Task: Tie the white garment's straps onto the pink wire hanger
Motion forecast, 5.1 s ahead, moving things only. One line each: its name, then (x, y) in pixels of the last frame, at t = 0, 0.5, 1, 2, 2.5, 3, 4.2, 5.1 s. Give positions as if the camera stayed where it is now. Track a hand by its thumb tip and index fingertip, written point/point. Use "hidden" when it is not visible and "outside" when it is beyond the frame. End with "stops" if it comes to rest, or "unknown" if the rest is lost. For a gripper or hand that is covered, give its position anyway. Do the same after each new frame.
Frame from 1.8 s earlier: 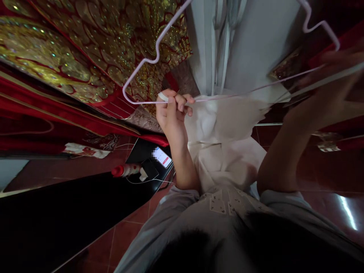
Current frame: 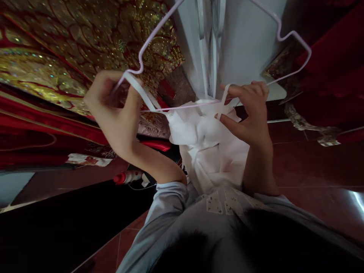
pink wire hanger: (209, 102) (210, 103) (210, 103) (208, 110) (212, 108) (206, 103) (203, 102) (202, 103)
left hand: (135, 83)/(129, 87) (132, 69)/(135, 64) (139, 78)/(123, 63) (148, 98)/(157, 101) (148, 100)/(158, 103) (164, 104)/(171, 113) (158, 96)/(168, 105) (158, 98)/(168, 108)
right hand: (212, 117)/(217, 91) (217, 112)/(216, 93) (214, 115)/(212, 96) (303, 66)/(315, 42) unknown

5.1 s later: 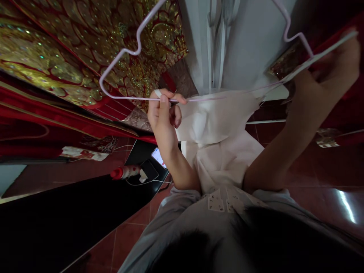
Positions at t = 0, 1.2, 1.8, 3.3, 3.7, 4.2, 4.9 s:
pink wire hanger: (209, 98) (220, 96) (226, 95) (223, 94) (216, 98) (212, 99) (223, 95)
left hand: (163, 89)/(172, 101) (113, 104)/(102, 90) (159, 80)/(147, 70) (154, 93)/(158, 95) (151, 95)/(158, 97) (152, 92)/(156, 97) (163, 90)/(165, 99)
right hand: (297, 67)/(344, 17) (247, 95)/(266, 67) (244, 95)/(262, 65) (329, 54)/(318, 29) (290, 66)/(318, 36) (272, 67)/(297, 55) (246, 97)/(247, 77)

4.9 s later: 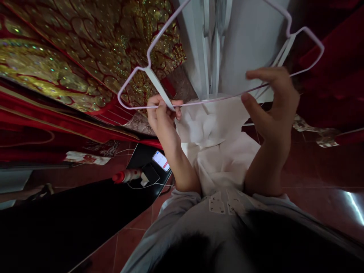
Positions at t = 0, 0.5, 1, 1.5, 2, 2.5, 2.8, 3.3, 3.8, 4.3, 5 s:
pink wire hanger: (219, 99) (211, 98) (210, 98) (212, 97) (204, 98) (199, 98) (199, 100) (200, 100) (204, 100) stops
left hand: (162, 95)/(164, 104) (162, 104)/(170, 105) (144, 98)/(158, 95) (104, 97)/(106, 78) (154, 101)/(162, 99) (158, 96)/(164, 100) (158, 96)/(164, 102) (161, 93)/(167, 103) (162, 95)/(168, 103) (160, 95)/(167, 104) (162, 94)/(167, 103)
right hand: (240, 100)/(241, 81) (225, 102)/(220, 98) (225, 100)/(220, 98) (226, 102)/(221, 97) (224, 102)/(219, 97) (235, 98)/(228, 93) (261, 83)/(249, 75) (265, 51)/(267, 53) (316, 4)/(310, 10) (360, 20)/(311, 37) (263, 70)/(276, 55)

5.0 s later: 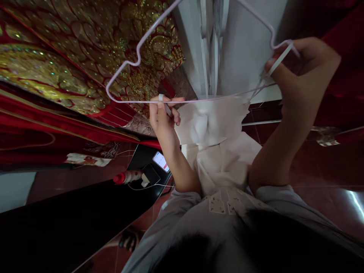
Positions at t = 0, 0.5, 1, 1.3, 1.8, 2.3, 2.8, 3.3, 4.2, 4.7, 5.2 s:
left hand: (162, 95)/(166, 105) (160, 94)/(167, 105) (156, 95)/(164, 104) (155, 95)/(163, 104) (156, 94)/(162, 105) (156, 95)/(163, 106) (157, 95)/(164, 105) (157, 95)/(164, 105) (161, 96)/(168, 104) (158, 104)/(159, 102) (128, 106)/(111, 98)
right hand: (262, 70)/(274, 55) (248, 87)/(277, 59) unknown

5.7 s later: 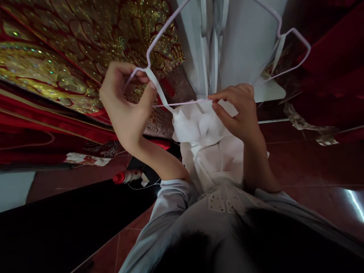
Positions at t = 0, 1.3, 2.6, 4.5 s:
pink wire hanger: (212, 99) (213, 96) (215, 99) (235, 96)
left hand: (155, 83)/(146, 74) (159, 102)/(159, 102) (158, 103)/(156, 104) (162, 101)/(161, 103)
right hand: (213, 105)/(207, 101) (256, 91)/(283, 71) (276, 86)/(268, 96) (291, 80)/(291, 70)

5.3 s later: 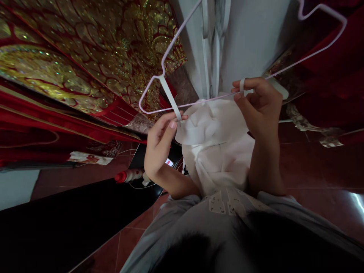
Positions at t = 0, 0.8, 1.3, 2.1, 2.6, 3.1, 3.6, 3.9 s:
pink wire hanger: (233, 93) (231, 97) (228, 97) (225, 96) (218, 98) (223, 98) (218, 99) (221, 100)
white strappy garment: (215, 144) (212, 144) (222, 140) (217, 143) (214, 143) stops
left hand: (179, 122)/(182, 118) (156, 98)/(168, 100) (159, 91)/(171, 104) (158, 90)/(172, 103) (142, 112)/(146, 105) (129, 110)/(127, 101) (145, 88)/(129, 81) (149, 88)/(136, 85)
right hand: (234, 92)/(236, 92) (238, 94)/(232, 91) (340, 59)/outside (240, 96)/(240, 75) (214, 110)/(211, 102) (220, 106)/(217, 101) (215, 109)/(211, 104) (218, 108)/(215, 104)

